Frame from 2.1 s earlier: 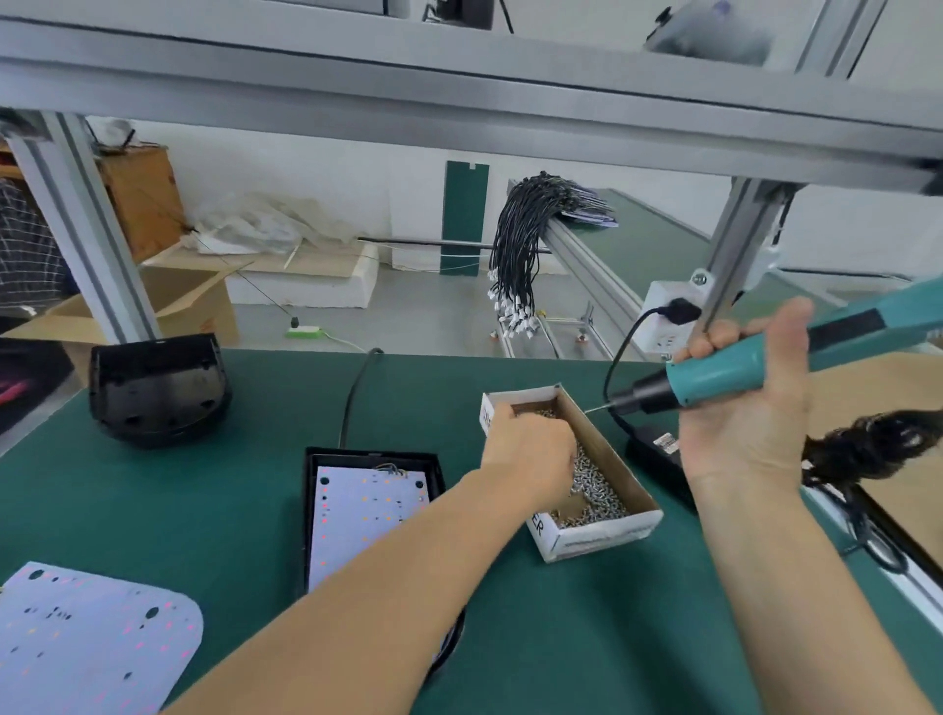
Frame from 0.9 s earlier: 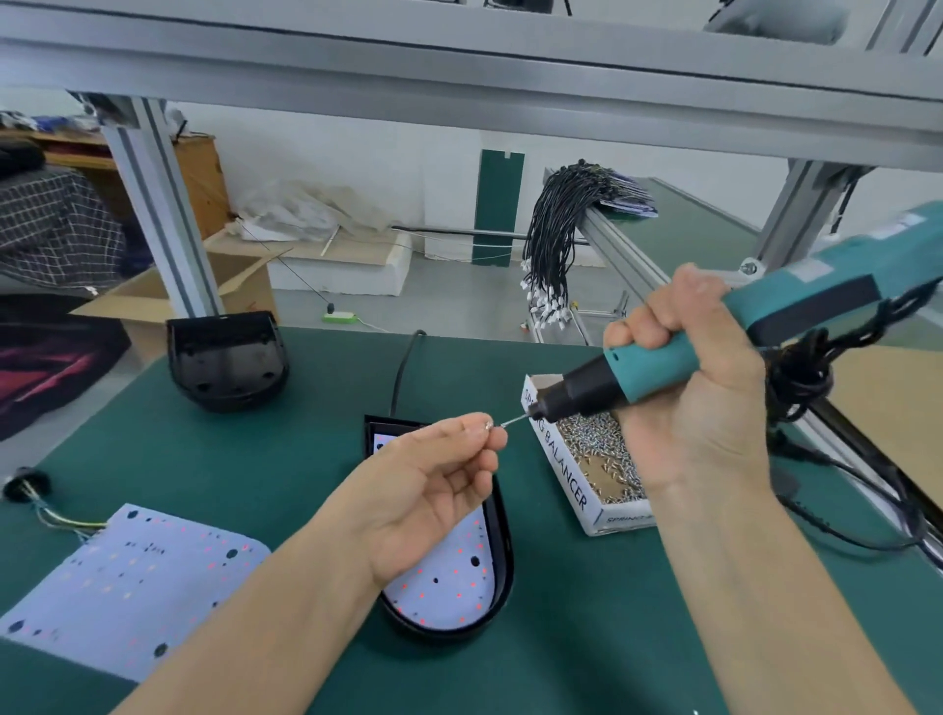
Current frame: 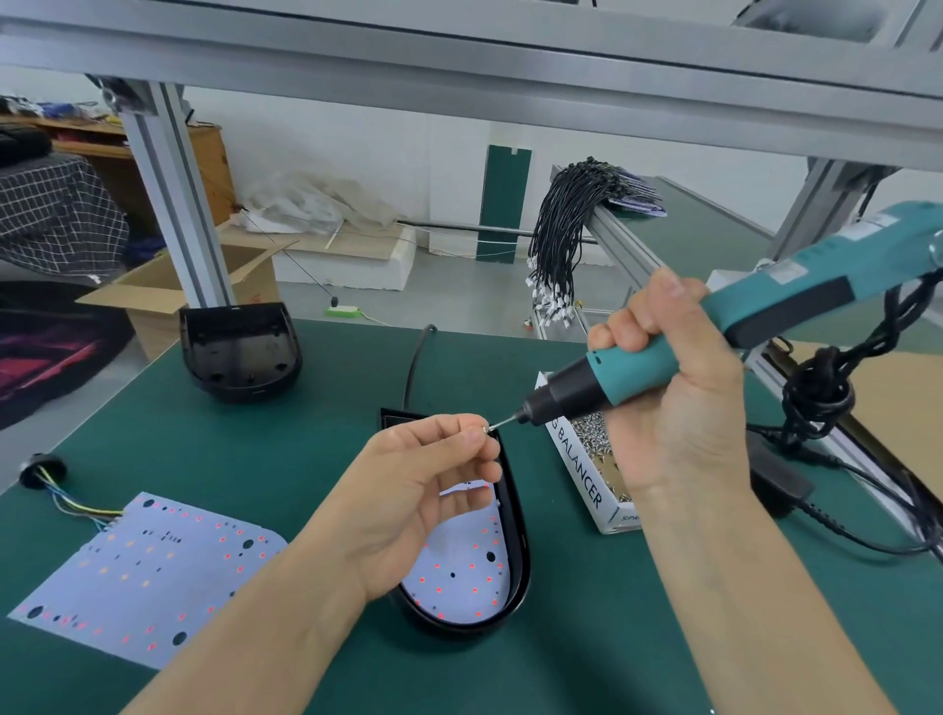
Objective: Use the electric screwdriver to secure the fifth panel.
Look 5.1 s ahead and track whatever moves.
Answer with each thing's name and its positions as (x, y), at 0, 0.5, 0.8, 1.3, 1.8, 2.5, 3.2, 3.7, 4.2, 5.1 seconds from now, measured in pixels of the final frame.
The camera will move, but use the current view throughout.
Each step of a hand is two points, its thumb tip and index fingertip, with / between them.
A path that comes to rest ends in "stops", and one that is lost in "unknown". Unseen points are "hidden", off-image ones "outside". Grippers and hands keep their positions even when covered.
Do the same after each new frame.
teal electric screwdriver: (744, 317) (732, 319) (728, 318) (697, 344) (633, 349) (537, 350) (491, 320) (582, 308) (802, 352) (751, 364)
small silver screw: (488, 429) (483, 430) (481, 424) (481, 414) (448, 439) (397, 454) (386, 454) hidden hidden hidden
left hand: (487, 439)/(494, 438) (487, 440)/(497, 438) (483, 437)/(493, 432) (475, 423)/(486, 413) (401, 433)/(374, 434) (414, 490)/(399, 486) (417, 488)/(401, 484) (413, 493)/(399, 487) (428, 433)/(432, 399) (502, 458)/(494, 443)
right hand: (645, 275)/(688, 327) (641, 279)/(685, 334) (636, 280)/(670, 331) (625, 297)/(656, 333) (558, 316)/(598, 348) (469, 332)/(502, 355) (440, 329)/(452, 338) (566, 286)/(554, 301) (823, 302)/(762, 331) (755, 321)/(714, 347)

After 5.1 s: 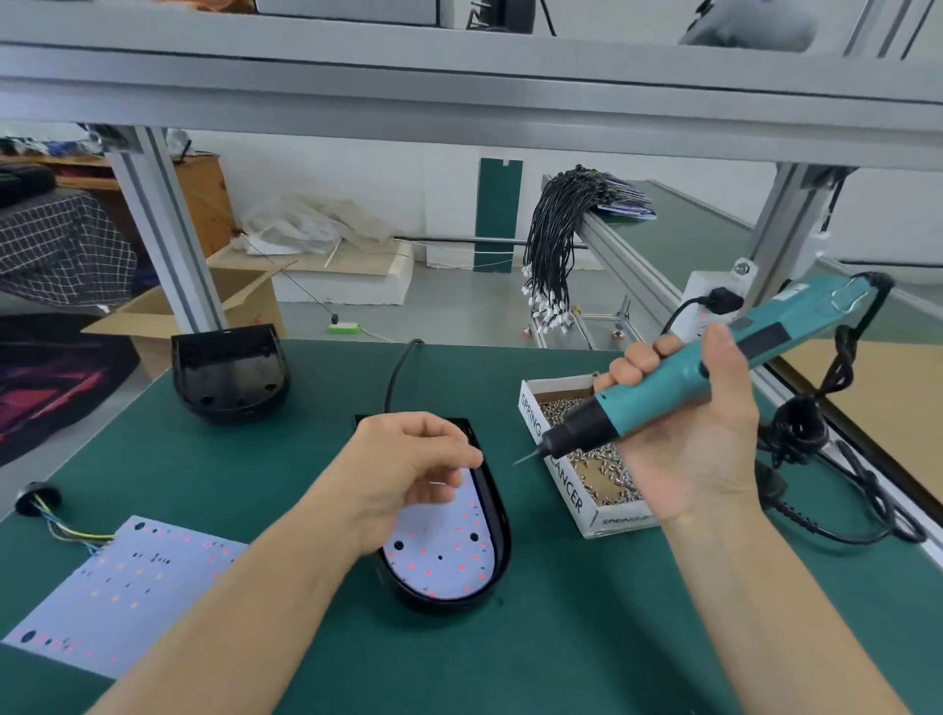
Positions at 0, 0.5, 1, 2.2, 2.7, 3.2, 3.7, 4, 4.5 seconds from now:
teal electric screwdriver: (707, 364) (633, 329) (618, 312) (617, 319) (622, 315) (621, 310) (622, 312) stops
small silver screw: hidden (417, 432) (400, 419) (403, 410) (392, 416) (395, 413) (399, 415) (406, 418) (404, 421)
left hand: (477, 467)/(468, 453) (407, 408)/(410, 427) (403, 412)/(403, 426) (405, 408)/(403, 417) (393, 423)/(397, 420) (397, 422)/(402, 419) (400, 425)/(406, 422) (411, 405)/(410, 423) (406, 410)/(405, 427)
right hand: (708, 323)/(672, 350) (554, 297)/(592, 309) (539, 285)/(569, 297) (540, 289)/(575, 301) (548, 291)/(583, 303) (547, 281)/(584, 296) (550, 281)/(586, 297) (542, 288)/(583, 303) (547, 290)/(582, 302)

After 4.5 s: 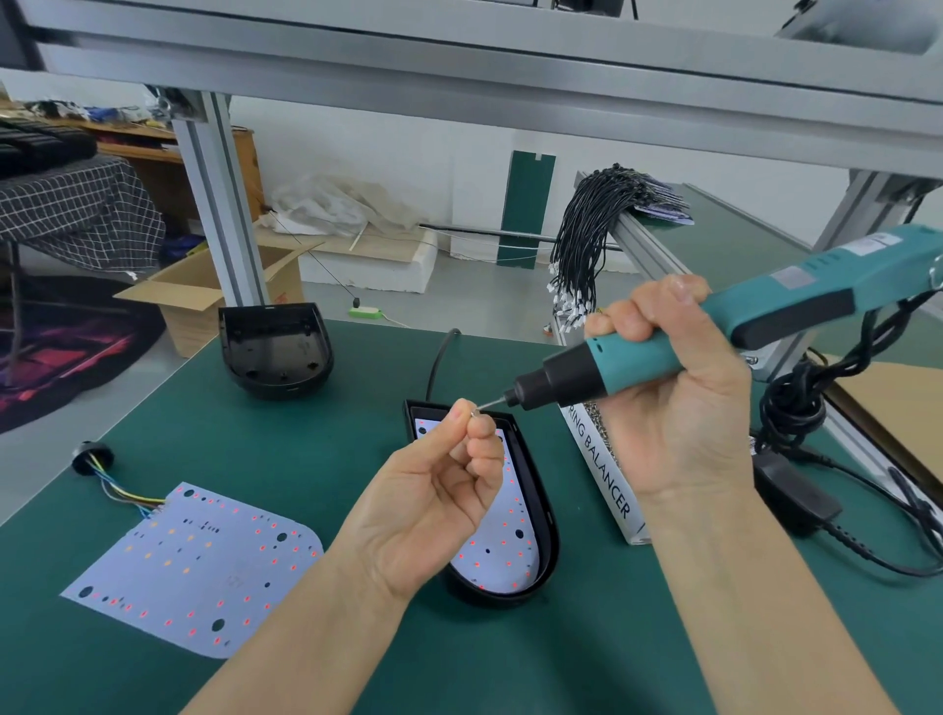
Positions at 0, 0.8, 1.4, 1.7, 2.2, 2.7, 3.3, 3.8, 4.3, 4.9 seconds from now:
teal electric screwdriver: (726, 323) (719, 326) (703, 353) (711, 356) (716, 368) (708, 420) (663, 445) (619, 405) (636, 390) (548, 487)
black housing with fitted LED panel: (501, 510) (501, 510) (501, 510) (501, 510) (501, 510) (501, 510) (501, 510) (501, 510) (501, 510) (417, 387)
small silver screw: (476, 411) (479, 410) (475, 399) (477, 394) (483, 404) (504, 503) (488, 548) (490, 548) (492, 543) (400, 450)
left hand: (480, 400)/(476, 417) (473, 410)/(482, 411) (468, 394)/(483, 399) (477, 410)/(487, 394) (489, 423)/(498, 398) (465, 455)/(384, 429) (464, 523)/(443, 487) (464, 524)/(447, 486) (469, 528)/(446, 497) (386, 387)/(399, 357)
right hand: (648, 288)/(680, 303) (629, 292)/(675, 309) (641, 295)/(667, 321) (658, 299)/(681, 326) (649, 311)/(681, 339) (636, 388)/(676, 407) (591, 434)/(622, 436) (609, 404)/(582, 409) (607, 415)/(583, 401) (514, 482)/(541, 478)

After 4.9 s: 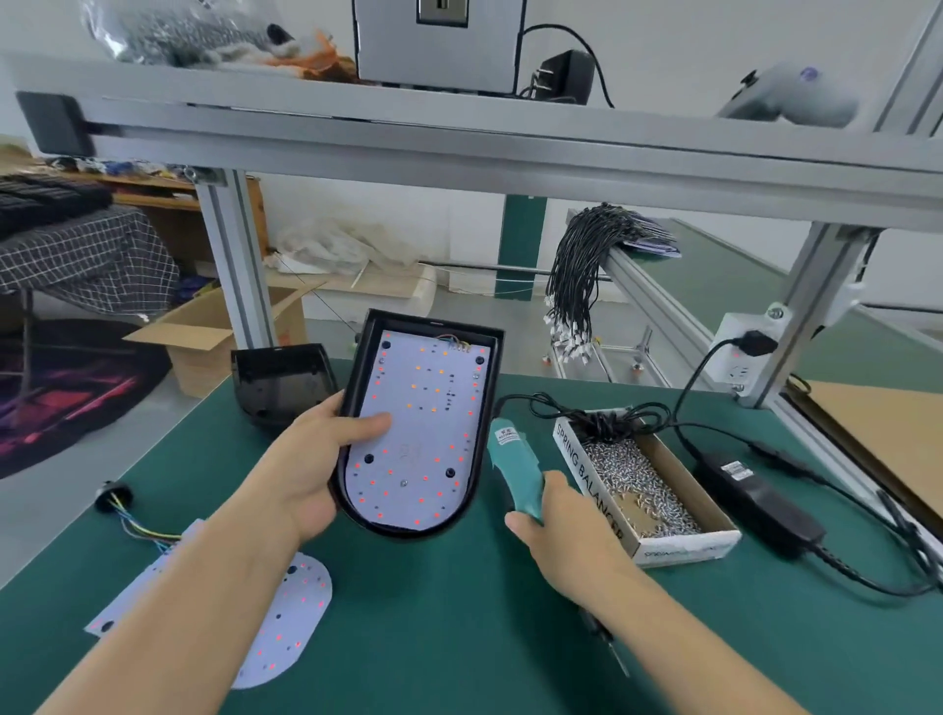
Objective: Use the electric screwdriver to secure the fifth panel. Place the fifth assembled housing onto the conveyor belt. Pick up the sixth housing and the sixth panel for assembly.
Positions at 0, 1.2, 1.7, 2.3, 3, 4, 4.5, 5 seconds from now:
teal electric screwdriver: (545, 516) (574, 518) stops
black housing with fitted LED panel: (418, 425) (706, 478) (771, 428) outside outside outside hidden hidden
left hand: (389, 424)/(402, 395) (527, 361)/(534, 310) (677, 416)/(743, 350) outside outside outside (507, 436)/(508, 381) (280, 443)/(285, 419)
right hand: (512, 511)/(538, 507) (699, 459)/(683, 448) (798, 352)/(721, 392) outside outside outside (587, 438)/(602, 401) (438, 459)/(451, 411)

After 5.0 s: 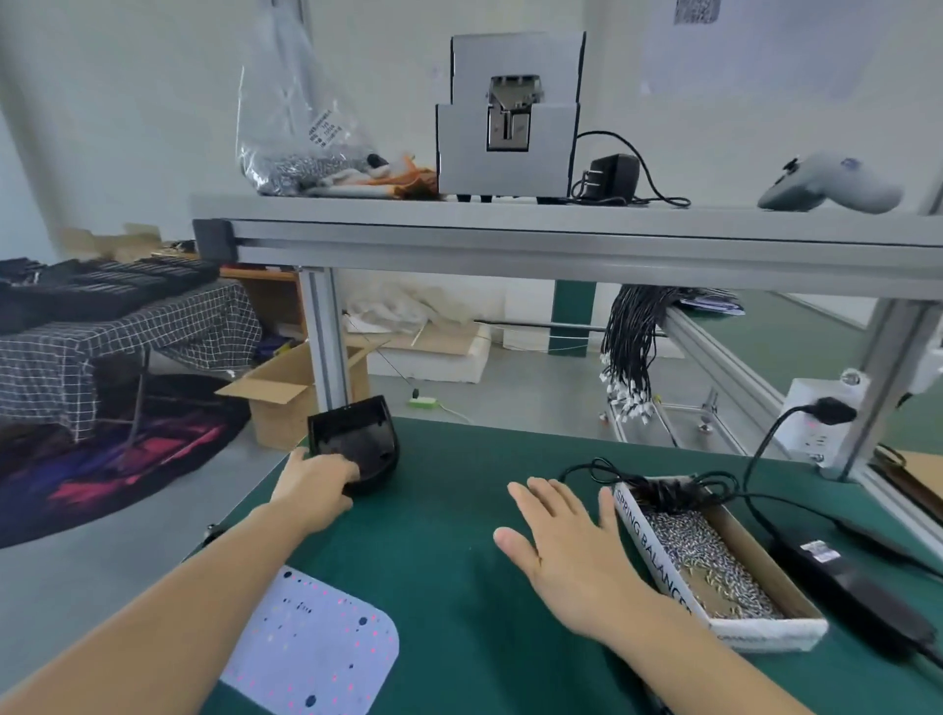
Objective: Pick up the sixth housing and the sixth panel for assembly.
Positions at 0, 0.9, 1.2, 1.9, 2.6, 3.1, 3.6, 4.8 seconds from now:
empty black housing: (355, 442) outside outside outside outside (504, 709) (322, 589) (479, 452)
white LED panel with cable: (309, 646) (309, 646) (260, 567) (412, 610) (479, 607) (495, 566) (480, 613) (472, 606)
left hand: (353, 497)/(358, 474) (201, 567)/(255, 518) (188, 460)/(203, 448) (413, 540)/(414, 513) (532, 533)/(522, 558) outside (345, 508)/(315, 467) (443, 438)/(455, 431)
right hand: (500, 520)/(511, 473) (534, 606)/(520, 608) (457, 525)/(454, 490) (607, 312)/(577, 312) (662, 265)/(625, 261) (697, 303)/(667, 292) (587, 509)/(565, 519) (516, 360)/(497, 356)

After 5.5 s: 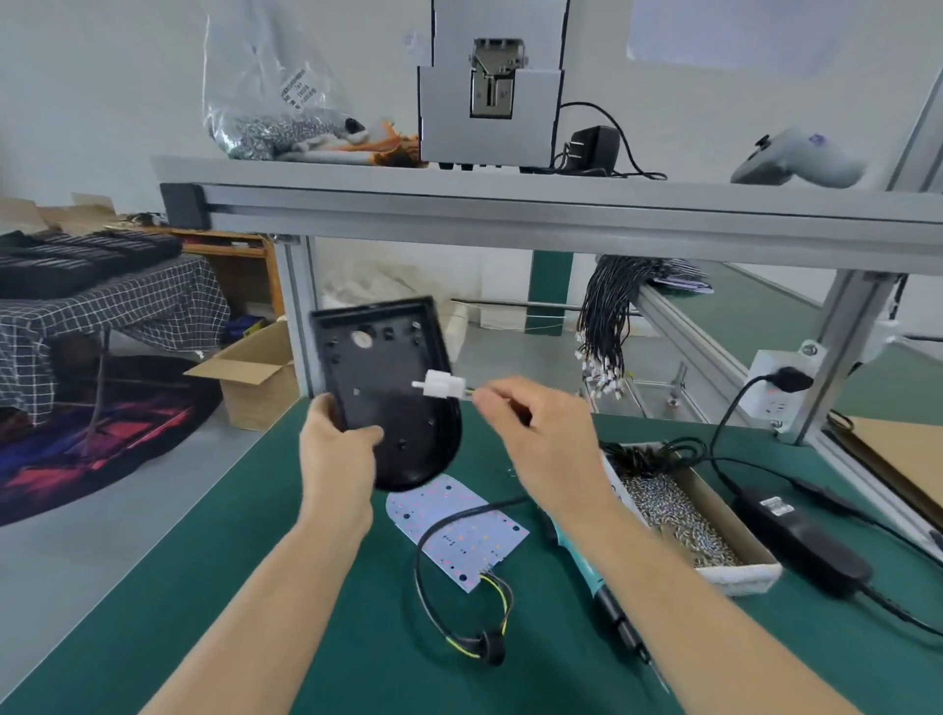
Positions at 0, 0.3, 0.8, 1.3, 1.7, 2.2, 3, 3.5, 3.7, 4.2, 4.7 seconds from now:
empty black housing: (389, 392) (443, 440) (441, 448) (399, 432) (390, 424) (385, 417) (407, 442) (358, 418) (381, 443) (384, 448) (394, 442)
white LED panel with cable: (457, 528) (469, 549) (471, 545) (462, 535) (462, 535) (448, 531) (442, 578) (432, 560) (456, 531) (462, 528) (516, 531)
left hand: (378, 431)/(366, 392) (409, 448)/(407, 388) (417, 486)/(424, 400) (380, 458)/(370, 395) (371, 447)/(357, 383) (360, 449)/(352, 382) (386, 455)/(368, 402) (335, 439)/(320, 393) (346, 453)/(348, 387) (368, 484)/(364, 423) (371, 483)/(365, 414)
right hand: (477, 390)/(470, 399) (466, 378)/(473, 399) (456, 381)/(469, 410) (496, 443)/(516, 384) (471, 398)/(473, 365) (484, 398)/(482, 420) (438, 418)/(450, 385) (374, 515)/(366, 540) (444, 417)/(435, 422) (410, 532)/(417, 467) (420, 477)/(406, 460)

